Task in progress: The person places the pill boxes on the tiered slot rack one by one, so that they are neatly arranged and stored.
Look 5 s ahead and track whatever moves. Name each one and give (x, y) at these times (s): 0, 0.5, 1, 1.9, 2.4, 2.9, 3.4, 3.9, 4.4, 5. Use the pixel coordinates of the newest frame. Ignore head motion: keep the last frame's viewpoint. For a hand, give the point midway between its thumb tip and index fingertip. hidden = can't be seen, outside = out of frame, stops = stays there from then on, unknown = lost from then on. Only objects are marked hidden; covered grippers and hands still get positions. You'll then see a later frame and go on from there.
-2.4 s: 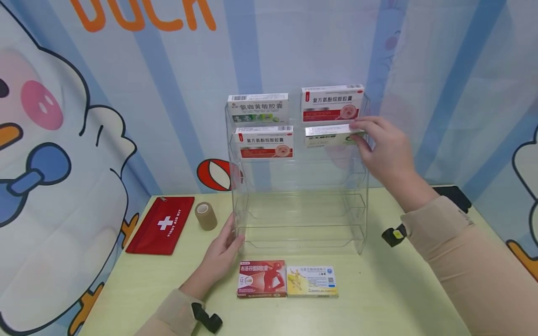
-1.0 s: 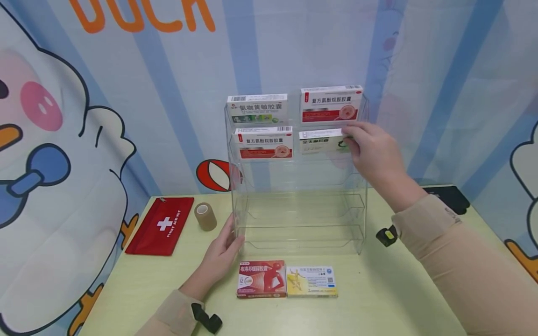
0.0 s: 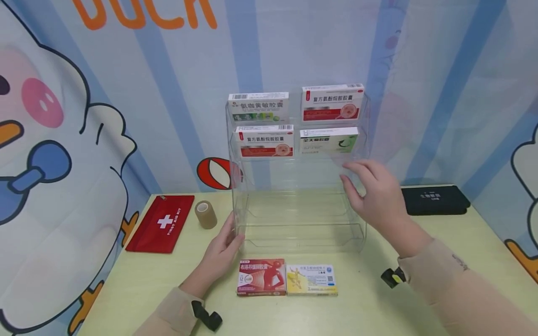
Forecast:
yellow and white pill box: (312, 280) (312, 280) (312, 280) (311, 279) (312, 275) (311, 269) (311, 255) (310, 219) (294, 188) (279, 169)
right hand: (336, 172) (325, 215) (318, 239) (312, 266) (314, 263) (320, 256) (323, 247) (322, 216) (310, 187) (293, 169)

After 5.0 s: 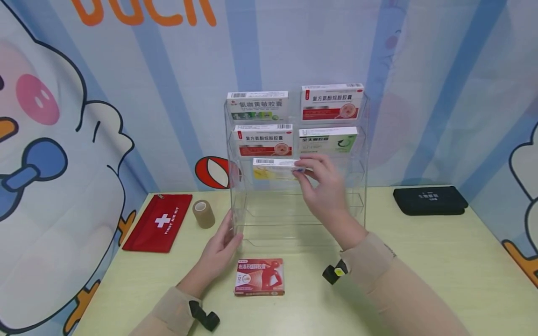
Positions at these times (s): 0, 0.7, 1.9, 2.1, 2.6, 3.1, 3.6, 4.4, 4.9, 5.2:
yellow and white pill box: (278, 169) (267, 175) (260, 178) stops
right hand: (292, 168) (280, 173) (276, 174) (280, 176) (283, 199) (281, 234) (276, 257) (274, 262) stops

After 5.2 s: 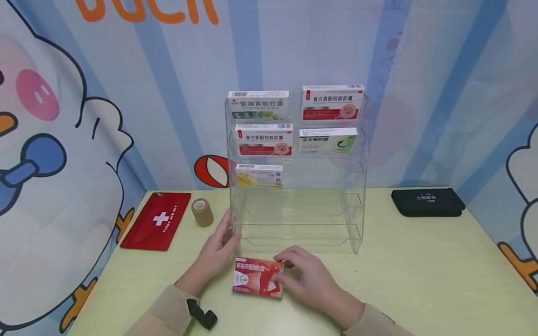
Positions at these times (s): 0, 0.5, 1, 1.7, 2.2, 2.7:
red pill box: (259, 278) (271, 268) (295, 230) (319, 174) (325, 167) (329, 171)
right hand: (273, 261) (281, 252) (307, 221) (332, 173) (335, 165) (338, 167)

